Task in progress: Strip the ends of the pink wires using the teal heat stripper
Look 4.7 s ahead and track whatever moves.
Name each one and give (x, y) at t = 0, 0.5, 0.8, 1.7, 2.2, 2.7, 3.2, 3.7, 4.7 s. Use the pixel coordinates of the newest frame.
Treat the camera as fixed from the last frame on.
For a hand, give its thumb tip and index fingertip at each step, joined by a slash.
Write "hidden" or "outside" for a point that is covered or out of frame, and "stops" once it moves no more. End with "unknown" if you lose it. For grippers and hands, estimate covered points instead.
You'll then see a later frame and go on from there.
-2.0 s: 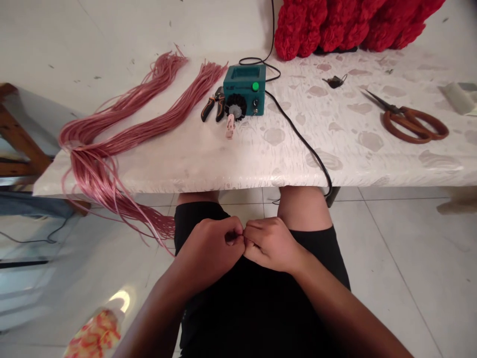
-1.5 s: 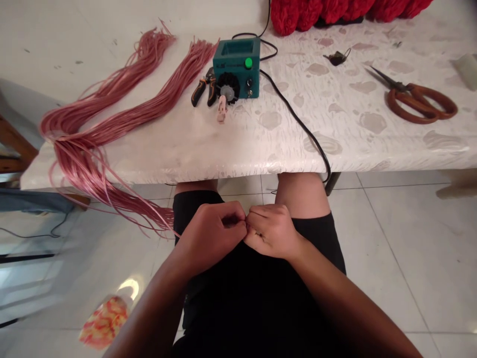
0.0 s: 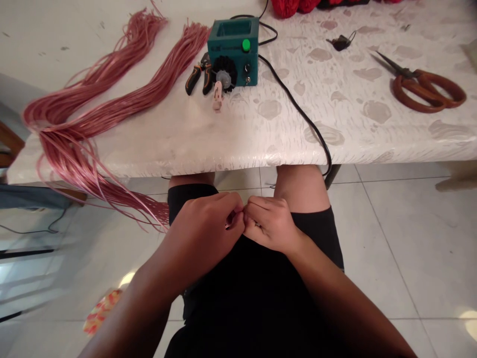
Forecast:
left hand: (234, 217)/(239, 222) (235, 214)/(239, 221) (235, 211)/(236, 223) (233, 211)/(236, 222) (233, 213)/(236, 217) (232, 212)/(229, 223) (231, 210)/(229, 222) (231, 216)/(230, 226) (224, 199)/(224, 200)
right hand: (249, 214)/(254, 229) (247, 214)/(249, 227) (243, 215)/(244, 224) (243, 213)/(243, 221) (244, 214)/(246, 221) (243, 214)/(247, 222) (241, 212)/(243, 218) (244, 216)/(249, 225) (260, 207)/(265, 218)

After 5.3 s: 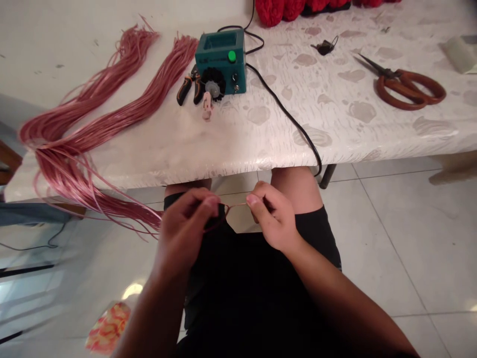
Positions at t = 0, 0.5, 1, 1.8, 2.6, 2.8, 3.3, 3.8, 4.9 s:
single pink wire: (222, 219) (185, 233) (172, 230) (152, 248) (156, 249) (156, 247) (158, 246) (161, 247) (160, 251)
right hand: (251, 197)/(256, 213) (248, 197)/(252, 211) (245, 197)/(244, 210) (240, 220)/(245, 230) (243, 229)/(243, 238) (246, 227)/(247, 237) (248, 227)/(256, 243) (247, 233)/(258, 251) (249, 257)/(258, 271)

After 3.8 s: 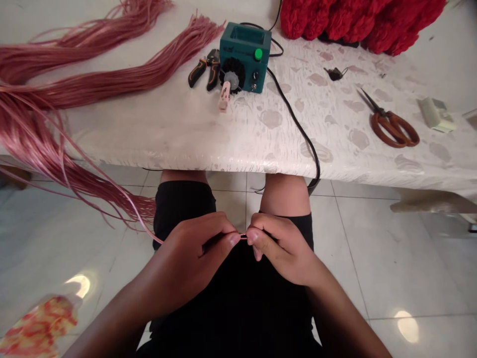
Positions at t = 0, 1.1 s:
left hand: (235, 234)/(236, 252) (237, 256)/(231, 282)
right hand: (249, 232)/(256, 252) (249, 257)/(256, 272)

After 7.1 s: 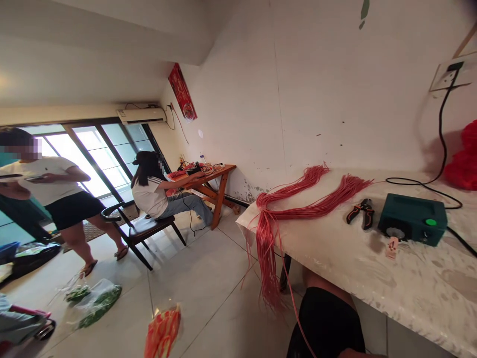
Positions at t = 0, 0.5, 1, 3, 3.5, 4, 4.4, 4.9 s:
single pink wire: hidden hidden (311, 314) (326, 288) (332, 293) (338, 298) (339, 304) (335, 306)

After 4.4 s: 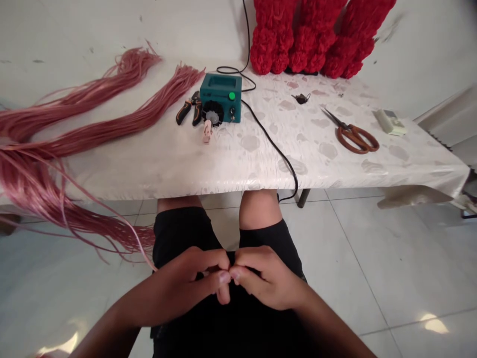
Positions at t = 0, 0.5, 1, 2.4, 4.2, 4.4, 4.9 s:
single pink wire: (144, 255) (148, 255) (151, 261) (154, 261) (95, 247) (103, 246) (144, 166)
left hand: (229, 274)/(225, 300) (227, 266)/(222, 290) (231, 273)/(224, 289) (229, 271)/(222, 292) (195, 238)/(187, 256) (170, 173)/(166, 192) (176, 88)/(179, 103)
right hand: (230, 274)/(242, 289) (235, 265)/(243, 281) (233, 267)/(241, 283) (235, 270)/(243, 287) unknown

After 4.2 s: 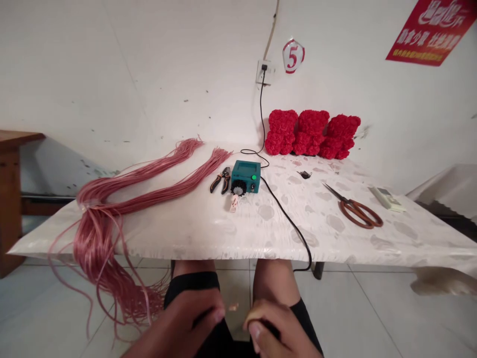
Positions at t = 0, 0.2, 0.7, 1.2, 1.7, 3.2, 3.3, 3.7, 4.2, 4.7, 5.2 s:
single pink wire: (147, 303) (162, 304) (190, 226) (193, 222) (194, 226) (210, 224) (210, 224) (209, 223) (167, 309) (173, 323) (175, 325)
left hand: (223, 307)/(213, 330) (216, 239)/(209, 255) (223, 171)/(222, 180) (227, 173)/(228, 181) (223, 173)/(226, 179) (229, 185)/(228, 181) unknown

